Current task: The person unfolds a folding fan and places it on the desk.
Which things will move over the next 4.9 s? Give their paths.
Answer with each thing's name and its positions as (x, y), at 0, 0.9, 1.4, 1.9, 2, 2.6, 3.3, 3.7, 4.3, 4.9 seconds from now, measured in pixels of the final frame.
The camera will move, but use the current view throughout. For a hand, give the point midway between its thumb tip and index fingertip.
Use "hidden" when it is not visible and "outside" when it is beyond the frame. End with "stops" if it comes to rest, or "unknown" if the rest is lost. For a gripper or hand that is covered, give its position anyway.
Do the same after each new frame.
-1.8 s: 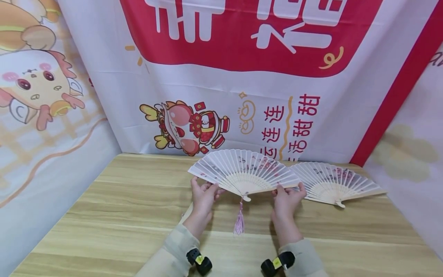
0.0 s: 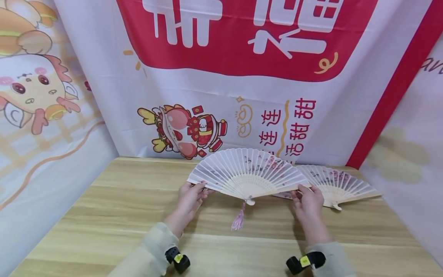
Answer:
white floral folding fan with pink tassel: (249, 174) (256, 196) (260, 218) (268, 231) (271, 232) (265, 235) stops
white folding fan with red blossoms and dark branches: (188, 213) (188, 213) (188, 213) (188, 213) (188, 213) (188, 213) (188, 213) (196, 206) (196, 209) (204, 206)
left hand: (203, 182) (201, 210) (200, 232) (200, 245) (201, 245) (193, 245) (190, 210) (192, 206) (193, 212) (202, 208)
right hand: (298, 182) (312, 206) (319, 228) (330, 238) (334, 241) (338, 236) (323, 204) (301, 194) (276, 187) (257, 183)

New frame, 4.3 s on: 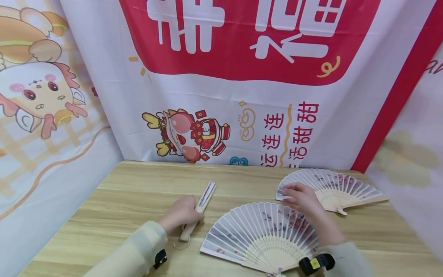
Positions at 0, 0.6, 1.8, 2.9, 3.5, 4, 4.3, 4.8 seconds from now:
white folding fan with red blossoms and dark branches: (199, 210) (208, 207) (247, 206) (247, 203) (247, 202) (248, 199) (248, 196) (247, 193)
left hand: (196, 215) (205, 212) (243, 208) (241, 204) (240, 204) (239, 202) (237, 200) (233, 198)
right hand: (279, 190) (260, 186) (256, 184) (250, 185) (252, 185) (254, 184) (257, 183) (260, 183)

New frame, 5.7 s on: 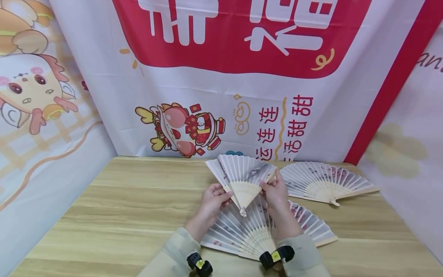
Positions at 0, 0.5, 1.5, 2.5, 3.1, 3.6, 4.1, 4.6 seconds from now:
white folding fan with red blossoms and dark branches: (242, 180) (242, 178) (240, 176) (239, 174) (238, 170) (237, 169) (235, 167) (232, 165)
left hand: (227, 190) (224, 188) (215, 182) (212, 181) (209, 179) (206, 179) (204, 178) (200, 176)
right hand: (265, 175) (268, 175) (272, 176) (275, 178) stops

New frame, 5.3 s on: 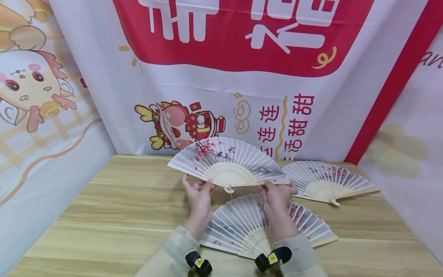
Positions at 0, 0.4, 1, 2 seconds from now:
white folding fan with red blossoms and dark branches: (229, 162) (230, 164) (229, 161) (205, 161)
left hand: (195, 174) (201, 174) (202, 173) (159, 174)
right hand: (275, 181) (277, 180) (278, 177) (253, 168)

